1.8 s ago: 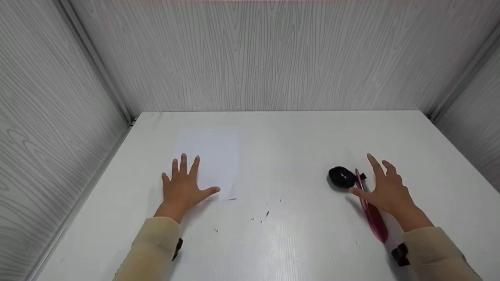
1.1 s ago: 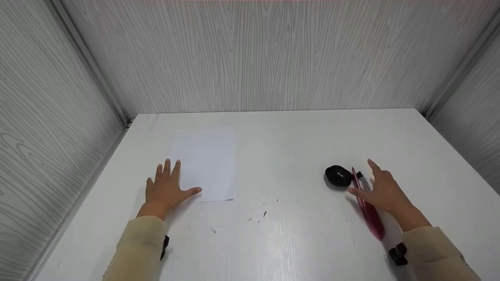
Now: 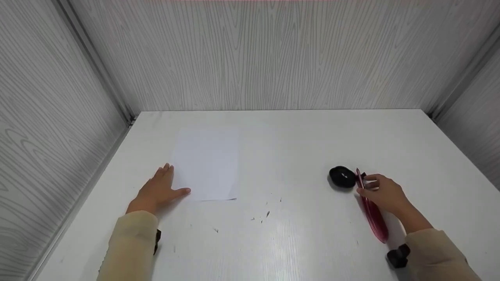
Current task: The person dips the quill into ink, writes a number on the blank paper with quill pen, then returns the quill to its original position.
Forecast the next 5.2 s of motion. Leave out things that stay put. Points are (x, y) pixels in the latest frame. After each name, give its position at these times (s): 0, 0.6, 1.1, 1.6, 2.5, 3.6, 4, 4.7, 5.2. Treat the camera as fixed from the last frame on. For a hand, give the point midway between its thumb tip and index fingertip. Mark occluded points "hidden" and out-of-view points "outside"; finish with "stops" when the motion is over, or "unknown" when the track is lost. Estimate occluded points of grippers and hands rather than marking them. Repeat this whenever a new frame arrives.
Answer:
white sheet of paper: (205, 162) (205, 162) (206, 163) (208, 163) (223, 167) (246, 172) (256, 176) (263, 178) (268, 180)
red feather quill pen: (371, 207) (371, 208) (372, 208) (374, 208) (369, 204) (361, 192) (382, 184) (389, 175) (388, 175)
left hand: (178, 174) (172, 173) (172, 174) (174, 176) (191, 179) (213, 186) (222, 189) (230, 192) (234, 194)
right hand: (356, 180) (358, 183) (358, 183) (359, 182) (353, 178) (347, 174) (349, 171) (353, 166) (354, 167)

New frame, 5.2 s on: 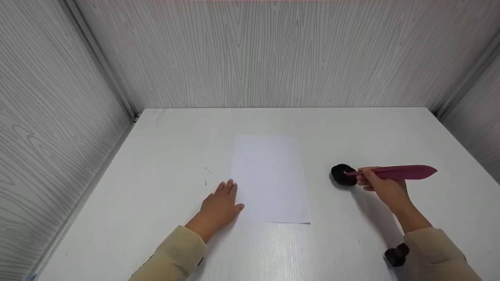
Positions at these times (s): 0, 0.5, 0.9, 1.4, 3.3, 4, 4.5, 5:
red feather quill pen: (391, 173) (389, 174) (387, 174) (386, 175) (345, 160) (327, 162) (320, 165) (318, 167)
left hand: (236, 191) (240, 194) (242, 196) (244, 198) unknown
right hand: (356, 165) (356, 167) (355, 168) (355, 169) (316, 153) (300, 158) (294, 163) (293, 166)

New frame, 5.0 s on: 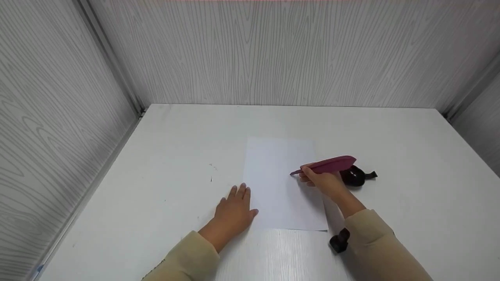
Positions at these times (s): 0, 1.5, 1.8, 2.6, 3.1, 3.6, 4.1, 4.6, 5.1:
red feather quill pen: (324, 166) (319, 172) (319, 174) (324, 177) (331, 177) (335, 175) (337, 173) (336, 171) (332, 169)
right hand: (299, 165) (292, 176) (292, 180) (297, 184) (304, 184) (308, 181) (310, 177) (309, 175) (306, 173)

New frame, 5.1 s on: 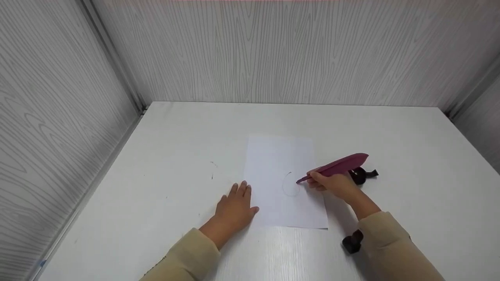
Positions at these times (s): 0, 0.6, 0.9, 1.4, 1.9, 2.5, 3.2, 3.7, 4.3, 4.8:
red feather quill pen: (333, 168) (329, 166) (326, 166) (322, 167) (320, 169) (320, 168) (343, 159) (359, 158) (379, 163) (393, 166)
right hand: (307, 171) (302, 169) (299, 170) (295, 171) (293, 173) (293, 171) (312, 152) (329, 147) (348, 150) (360, 154)

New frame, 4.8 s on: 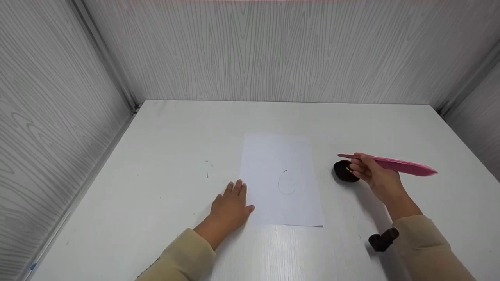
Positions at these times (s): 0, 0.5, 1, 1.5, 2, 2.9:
red feather quill pen: (387, 163) (396, 166) (406, 169) (412, 171) (386, 189) (374, 199)
right hand: (355, 151) (362, 154) (371, 157) (376, 161) (365, 175) (366, 185)

